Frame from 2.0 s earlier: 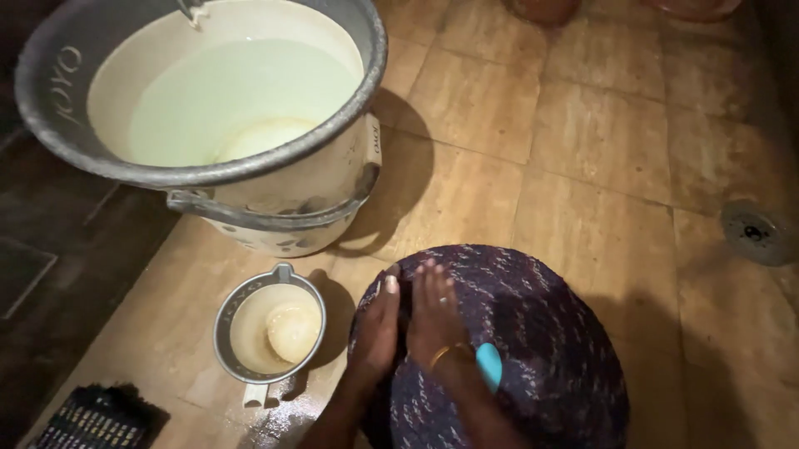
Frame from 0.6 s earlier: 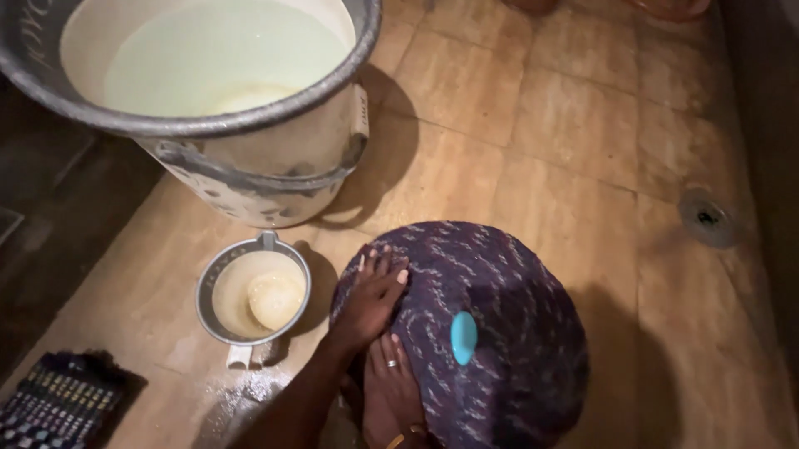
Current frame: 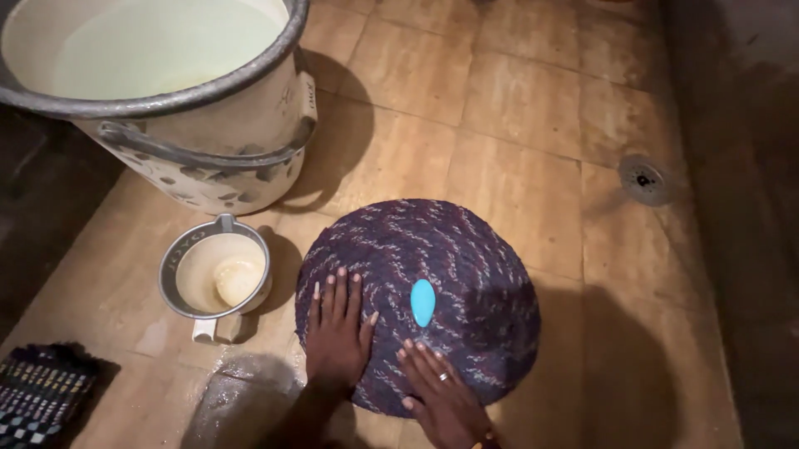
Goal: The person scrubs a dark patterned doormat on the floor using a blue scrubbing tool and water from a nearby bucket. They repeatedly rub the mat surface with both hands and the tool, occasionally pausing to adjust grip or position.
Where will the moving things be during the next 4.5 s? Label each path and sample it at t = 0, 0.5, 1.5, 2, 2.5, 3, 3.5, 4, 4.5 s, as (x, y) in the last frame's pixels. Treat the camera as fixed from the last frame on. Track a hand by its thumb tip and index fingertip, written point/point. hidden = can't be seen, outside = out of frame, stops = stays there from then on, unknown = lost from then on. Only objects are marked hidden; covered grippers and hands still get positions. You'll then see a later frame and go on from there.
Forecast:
right hand: (407, 402)/(406, 352) (474, 337)/(486, 300) (455, 335)/(480, 297) (467, 275)/(501, 251) (444, 295)/(456, 262) (472, 312)/(507, 283) (460, 276)/(490, 247) (461, 316)/(484, 280) (476, 299)/(500, 271)

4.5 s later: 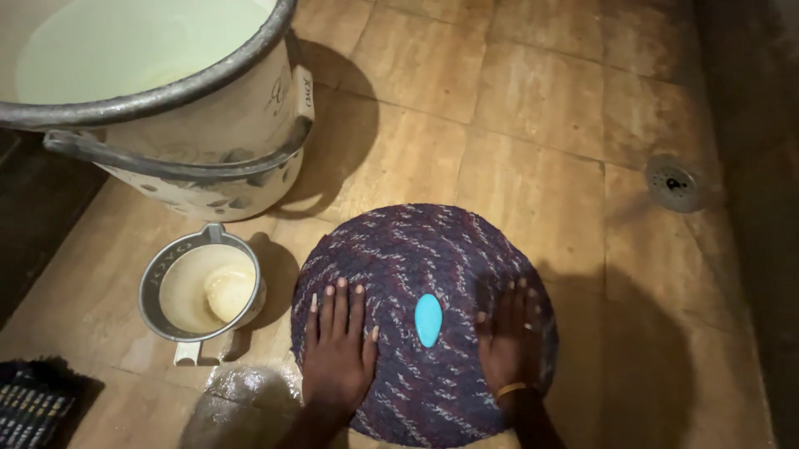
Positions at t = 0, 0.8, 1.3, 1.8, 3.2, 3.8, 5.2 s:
blue oval soap bar: (428, 321) (428, 321) (428, 321) (423, 319) (331, 323) (339, 359) hidden
left hand: (371, 333)/(355, 288) (371, 334)/(355, 289) (371, 333)/(356, 289) (385, 327)/(366, 290) (305, 353)/(293, 316) (277, 340)/(284, 310) (292, 366)/(282, 330)
right hand: (483, 314)/(510, 284) (491, 355)/(525, 326) (468, 324)/(494, 300) (421, 332)/(438, 300) (326, 348)/(319, 307) (344, 381)/(330, 342) (329, 385)/(314, 352)

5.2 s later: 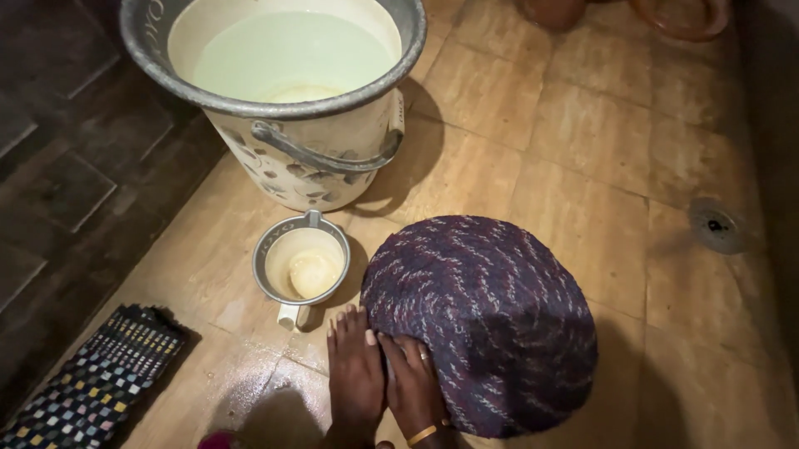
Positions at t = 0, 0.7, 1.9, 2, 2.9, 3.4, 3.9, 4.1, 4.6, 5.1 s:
blue oval soap bar: hidden (470, 351) hidden hidden hidden hidden (418, 369) (419, 364) (427, 357) (494, 355)
left hand: (369, 339)/(360, 309) (443, 336)/(449, 299) (375, 330)/(361, 297) (369, 330)/(359, 298) (364, 333)/(350, 300) (352, 324)/(349, 299) (389, 340)/(371, 300) (396, 333)/(378, 293) (415, 310)/(390, 275) (445, 348)/(430, 304)
right hand: (395, 363)/(385, 332) (461, 345)/(477, 317) (407, 387)/(387, 353) (400, 377)/(382, 344) (382, 272)/(373, 249) (380, 353)/(366, 325) (426, 385)/(424, 355) (425, 379)/(423, 348) (438, 369)/(429, 338) (496, 372)/(502, 340)

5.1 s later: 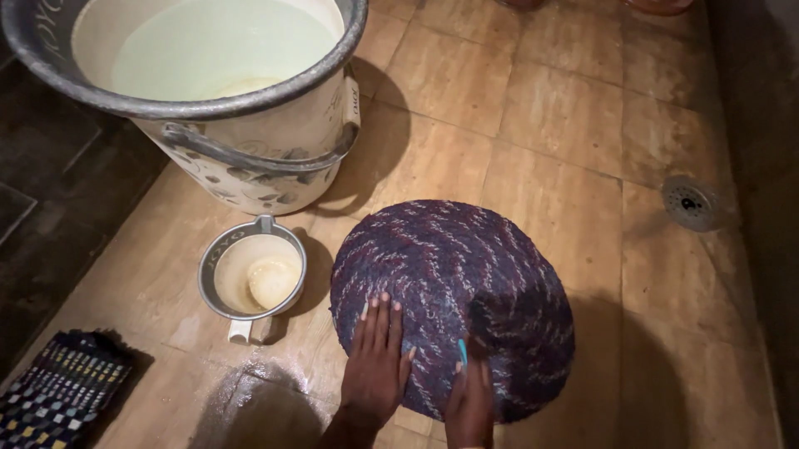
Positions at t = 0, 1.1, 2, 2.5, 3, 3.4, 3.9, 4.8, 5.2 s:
blue oval soap bar: (463, 353) (450, 344) stops
left hand: (411, 350)/(393, 305) (406, 333)/(387, 292) (440, 264)/(436, 226) (414, 304)/(410, 264) (400, 273)/(369, 238) (409, 254)/(386, 218) (421, 289)/(421, 249) (401, 338)/(394, 296) (400, 339)/(394, 295)
right hand: (466, 371)/(471, 337) (498, 351)/(533, 329) (456, 272)/(467, 236) (483, 331)/(499, 305) (519, 311)/(555, 290) (479, 254)/(506, 229) (446, 286)/(450, 251) (477, 357)/(506, 329) (483, 335)/(522, 309)

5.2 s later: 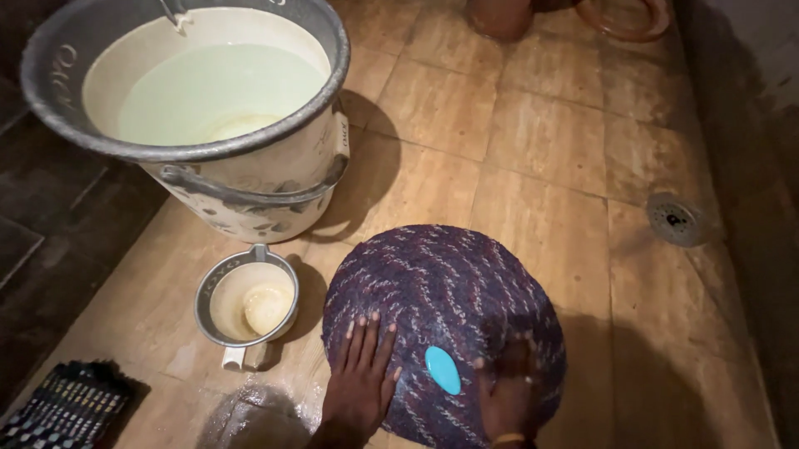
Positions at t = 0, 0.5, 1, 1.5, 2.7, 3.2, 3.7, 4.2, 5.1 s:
blue oval soap bar: (442, 370) (442, 370) (442, 370) (442, 370) (442, 370) (442, 370) (442, 370) (435, 366) (404, 354)
left hand: (397, 370)/(390, 325) (440, 312)/(447, 272) (417, 282)/(415, 244) (403, 314)/(394, 275) (399, 304)/(391, 269) (398, 338)/(383, 300) (436, 405)/(425, 360) (418, 407)/(411, 361) (409, 405)/(404, 360)
right hand: (481, 362)/(518, 334) (453, 308)/(456, 271) (486, 299)/(497, 268) (493, 344)/(517, 314) (509, 330)/(534, 301) (496, 364)/(525, 336) (478, 390)/(495, 352) (434, 397)/(429, 359) (433, 396)/(418, 359)

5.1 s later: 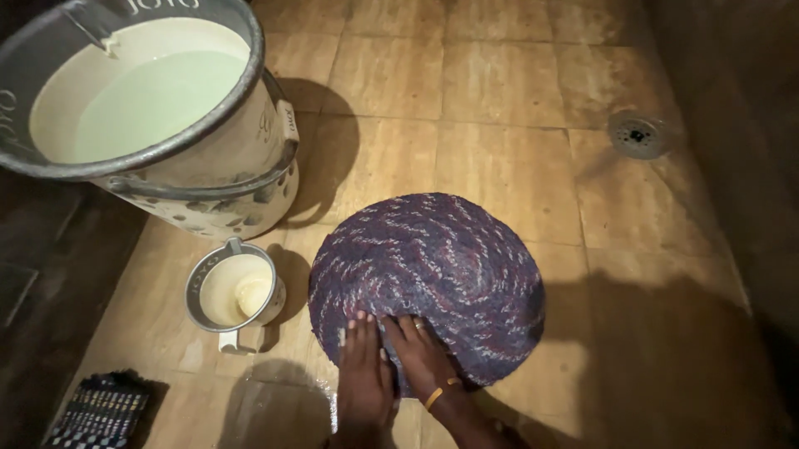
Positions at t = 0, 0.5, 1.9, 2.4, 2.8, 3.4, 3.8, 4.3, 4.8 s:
blue oval soap bar: (378, 315) (362, 313) (401, 260) (336, 267) (381, 263) (391, 225) (363, 250) (409, 251) (403, 212)
left hand: (382, 358)/(370, 319) (346, 313)/(341, 273) (352, 322)/(336, 286) (354, 321)/(333, 286) (352, 323)/(332, 286) (351, 319)/(329, 284) (353, 280)/(339, 249) (362, 307)/(348, 271) (350, 266)/(334, 234)
right hand: (405, 347)/(386, 316) (378, 314)/(364, 296) (403, 264)/(396, 252) (345, 268)/(331, 252) (378, 272)/(360, 256) (389, 223)/(391, 214) (369, 253)/(357, 238) (408, 247)/(403, 236) (404, 220)/(398, 197)

